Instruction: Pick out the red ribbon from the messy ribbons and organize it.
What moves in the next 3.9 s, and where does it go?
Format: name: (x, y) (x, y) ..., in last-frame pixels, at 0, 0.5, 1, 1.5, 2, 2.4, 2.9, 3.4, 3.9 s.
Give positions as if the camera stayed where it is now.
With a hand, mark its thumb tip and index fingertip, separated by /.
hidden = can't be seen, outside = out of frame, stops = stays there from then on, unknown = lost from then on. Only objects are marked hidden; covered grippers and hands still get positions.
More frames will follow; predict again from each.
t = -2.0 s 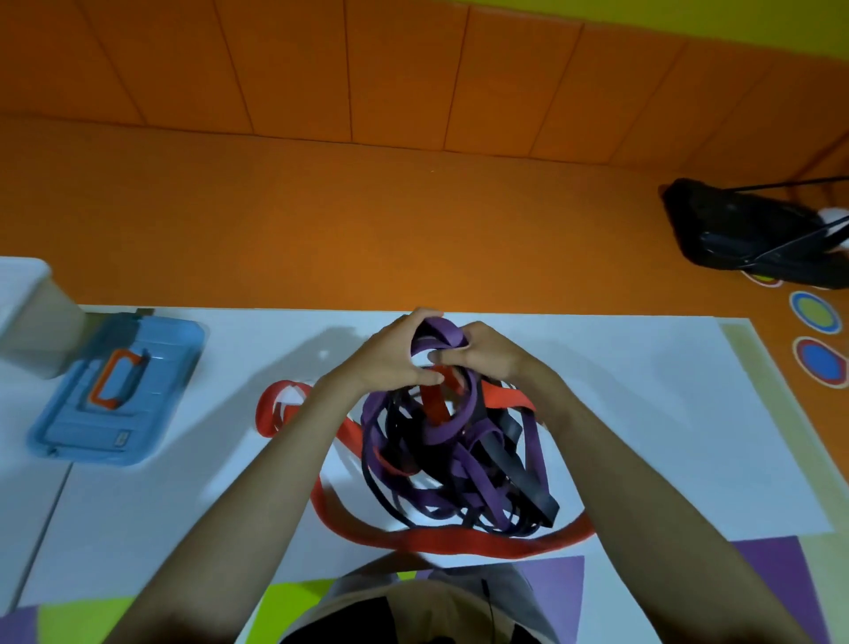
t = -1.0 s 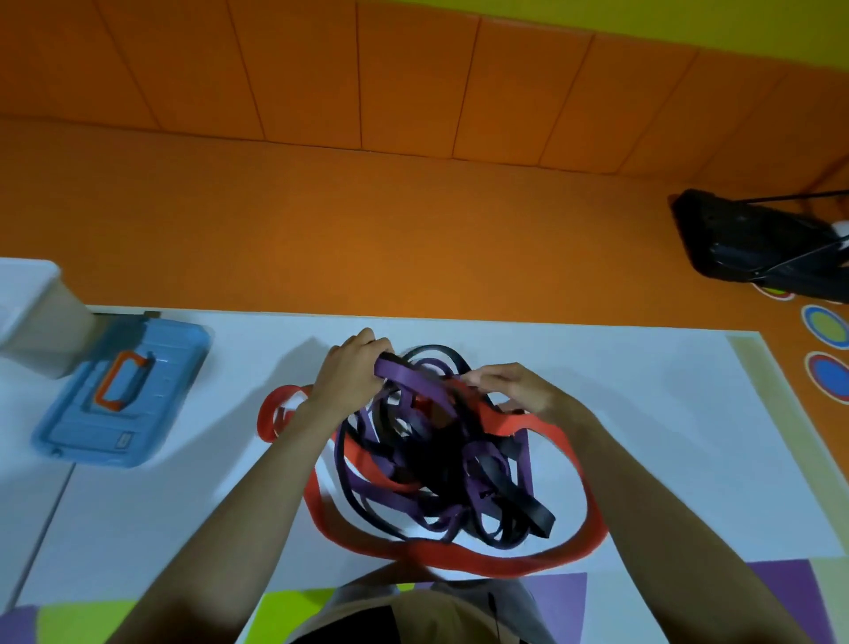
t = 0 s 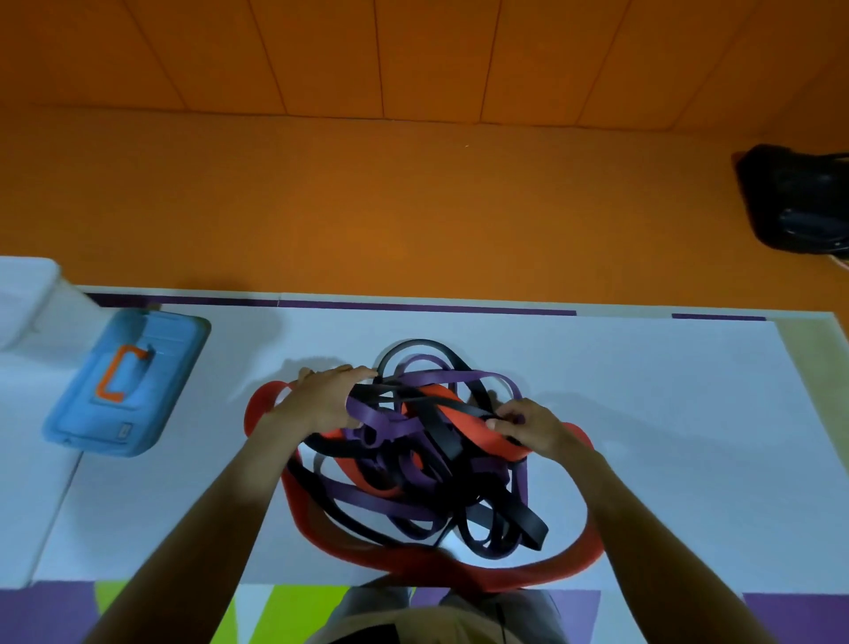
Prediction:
red ribbon: (424, 564) (420, 563) (410, 564) (410, 564) (393, 566) (379, 561) (367, 470) (336, 351) (368, 370)
tangle of purple and black ribbons: (427, 451) (433, 454) (421, 454) (409, 447) (409, 430) stops
left hand: (362, 419)/(371, 377) (379, 435)/(371, 408) (341, 401)/(347, 380) (309, 429)/(274, 362) (270, 463)/(265, 436) (241, 442)/(250, 426) (183, 414)/(185, 408) (170, 386)/(156, 366) (217, 392)/(191, 354)
right hand: (489, 426)/(495, 421) (523, 420)/(523, 412) (472, 439)/(472, 420) (422, 449)/(431, 416) (442, 455)/(463, 423) (423, 566)/(421, 543) (454, 462)/(461, 445) (506, 350)/(502, 319) (486, 426)/(528, 410)

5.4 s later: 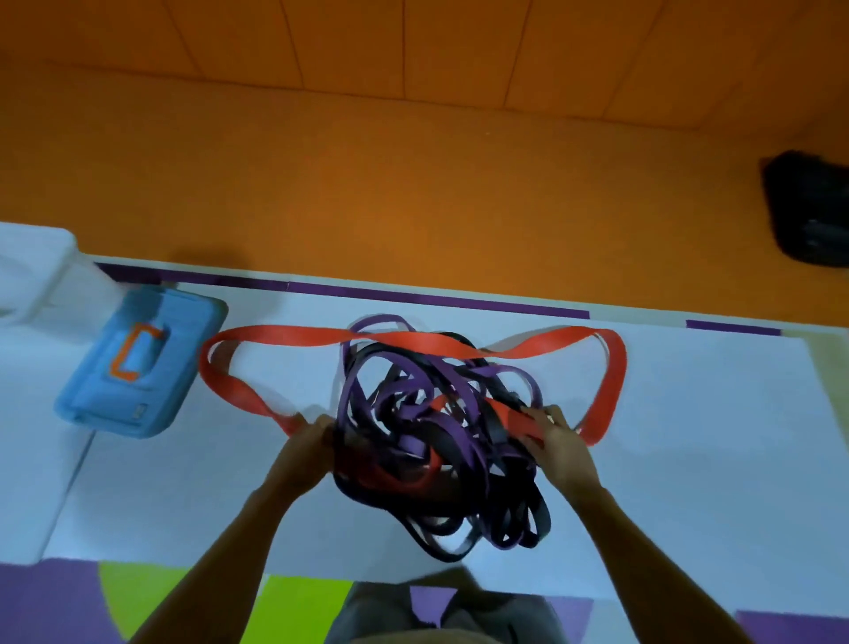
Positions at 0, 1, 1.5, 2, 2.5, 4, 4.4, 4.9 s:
red ribbon: (418, 343) (403, 366) (405, 365) (405, 365) (415, 363) (418, 367) (418, 367) (428, 360)
tangle of purple and black ribbons: (440, 432) (445, 445) (447, 448) (448, 459) (446, 455) (443, 468) (446, 472) (436, 466)
left hand: (335, 433)/(340, 442) (363, 505)/(357, 475) (369, 510)/(379, 487) (329, 507)/(335, 493) (364, 471)/(362, 407) (425, 476)/(443, 426) (428, 479)/(478, 458) (383, 440)/(426, 407)
right hand: (521, 436)/(521, 414) (539, 474)/(542, 441) (494, 503)/(527, 469) (524, 521)/(528, 500) (556, 522)/(559, 515) (517, 507)/(516, 484) (508, 498)/(497, 485) (536, 517)/(533, 489)

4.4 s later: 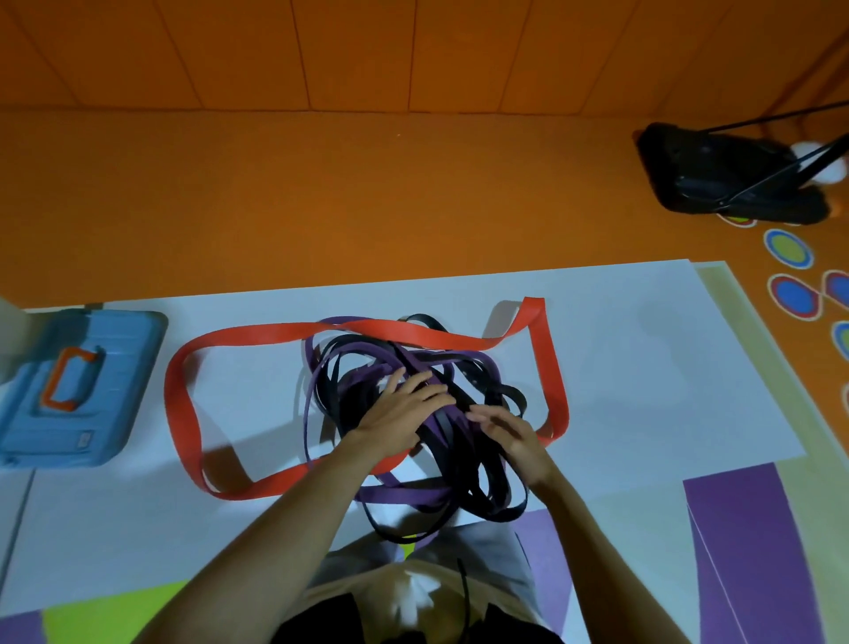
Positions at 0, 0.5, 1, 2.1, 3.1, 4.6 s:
tangle of purple and black ribbons: (422, 422) (413, 416) (412, 423) (410, 412) (396, 411) (412, 421)
left hand: (406, 430)/(448, 399) (358, 400)/(392, 360) (386, 420)/(413, 384) (328, 465)/(324, 499) (318, 430)/(316, 431) (324, 471)/(315, 467)
right hand: (481, 423)/(469, 416) (509, 443)/(502, 421) (509, 440)/(508, 442) (411, 526)/(403, 493) (493, 465)/(495, 476) (515, 444)/(519, 408)

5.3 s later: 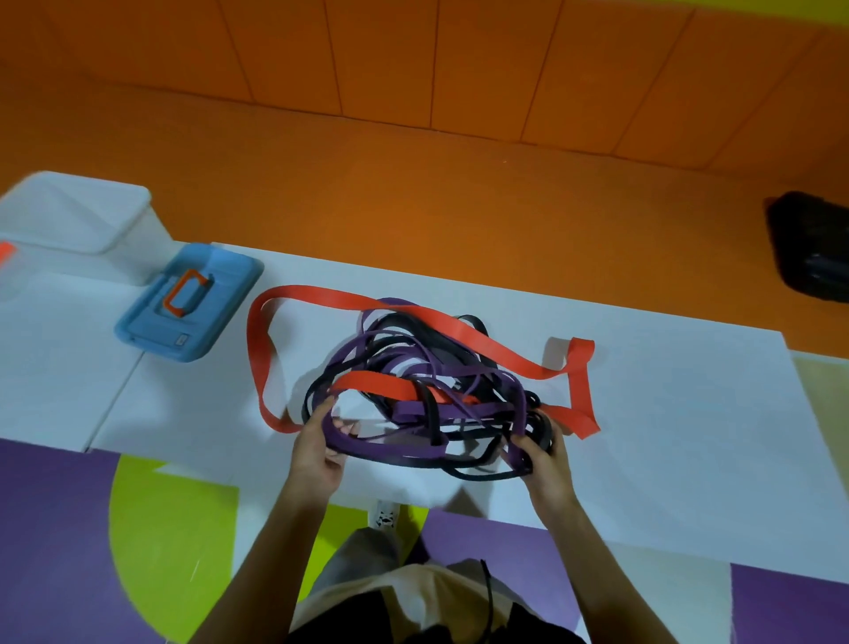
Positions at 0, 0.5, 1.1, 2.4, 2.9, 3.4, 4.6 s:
tangle of purple and black ribbons: (427, 394) (424, 398) (417, 396) (440, 397) (451, 388) stops
left hand: (336, 400)/(341, 410) (351, 440)/(341, 435) (335, 426)/(322, 426) (402, 346)/(400, 327) (494, 332)/(486, 304) (413, 406)/(422, 409) (454, 433)/(442, 417)
right hand: (511, 441)/(527, 415) (497, 434)/(517, 405) (495, 431)/(516, 405) (497, 409)/(519, 393) (503, 388)/(501, 377) (517, 401)/(524, 396) (470, 452)/(444, 422)

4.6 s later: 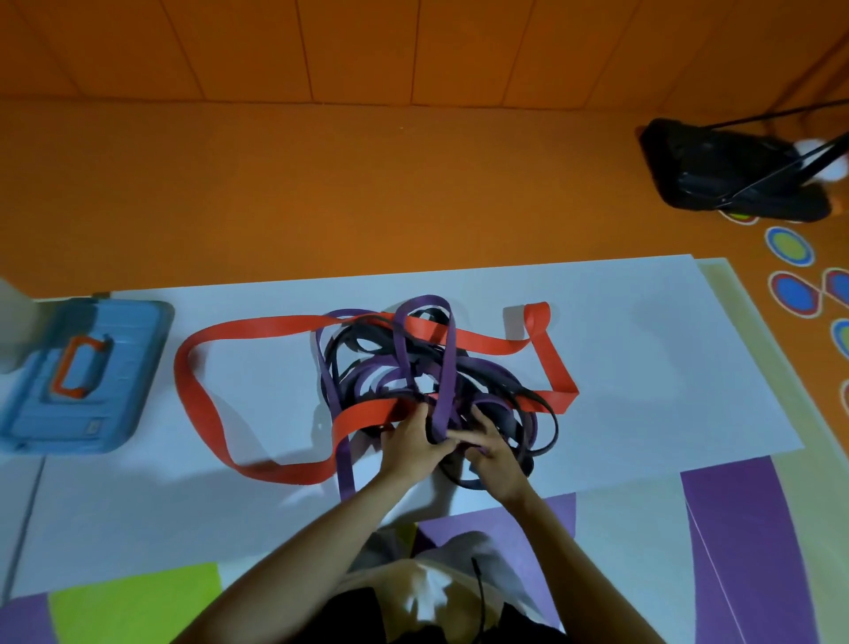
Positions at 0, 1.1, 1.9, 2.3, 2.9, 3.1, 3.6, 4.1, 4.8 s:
tangle of purple and black ribbons: (431, 392) (427, 404) (424, 403) (421, 403) (420, 412) (418, 410) (423, 420) (449, 444) (464, 439)
left hand: (452, 439)/(435, 426) (362, 385)/(360, 369) (314, 352)/(324, 343) (319, 347)/(322, 352) (293, 365)/(294, 355) (302, 390)/(299, 382) (300, 444)/(306, 429) (315, 484)/(317, 472) (465, 448)/(488, 435)
right hand: (471, 452)/(440, 431) (485, 375)/(488, 394) (529, 357)/(516, 329) (481, 433)/(490, 426) (493, 422)/(474, 427) (488, 393)/(476, 423) (501, 413)/(498, 414) (548, 414)/(541, 404) (530, 404)/(533, 381)

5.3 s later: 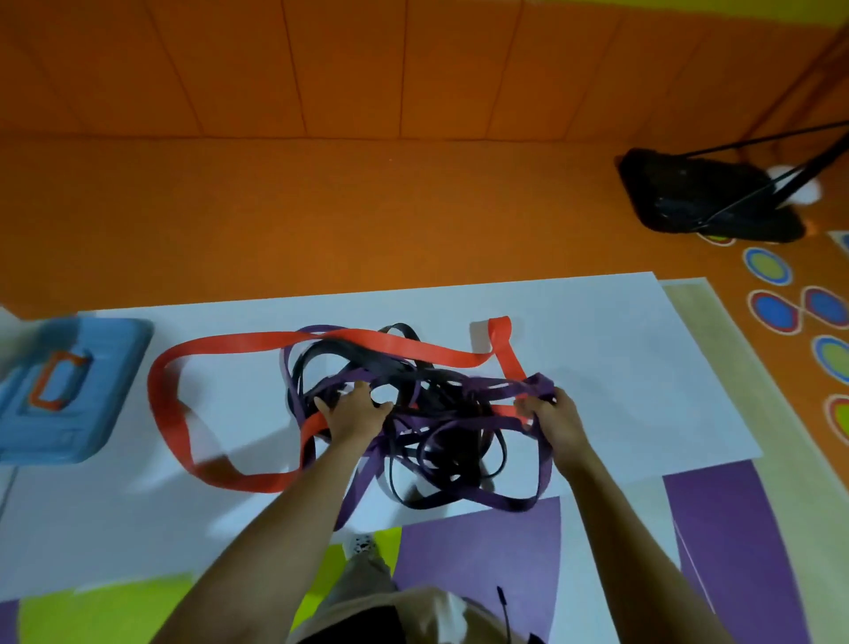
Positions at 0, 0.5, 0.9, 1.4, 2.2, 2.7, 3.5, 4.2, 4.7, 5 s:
tangle of purple and black ribbons: (424, 418) (409, 410) (418, 406) (444, 422) (431, 421) (437, 413) (440, 423) stops
left hand: (391, 398)/(370, 393) (409, 351)/(408, 323) (525, 346)/(529, 334) (471, 435)/(485, 426) (377, 443)/(390, 405) (377, 402)/(370, 383) (379, 448)/(380, 410) (372, 439)/(352, 394) (438, 474)/(447, 445) (437, 443)/(431, 440)
right hand: (522, 410)/(516, 405) (496, 386)/(492, 377) (548, 342)/(540, 357) (613, 438)/(603, 427) (519, 453)/(507, 398) (601, 433)/(598, 396) (476, 483)/(483, 433) (520, 475)/(503, 434) (545, 490)/(517, 466) (542, 479)/(517, 454)

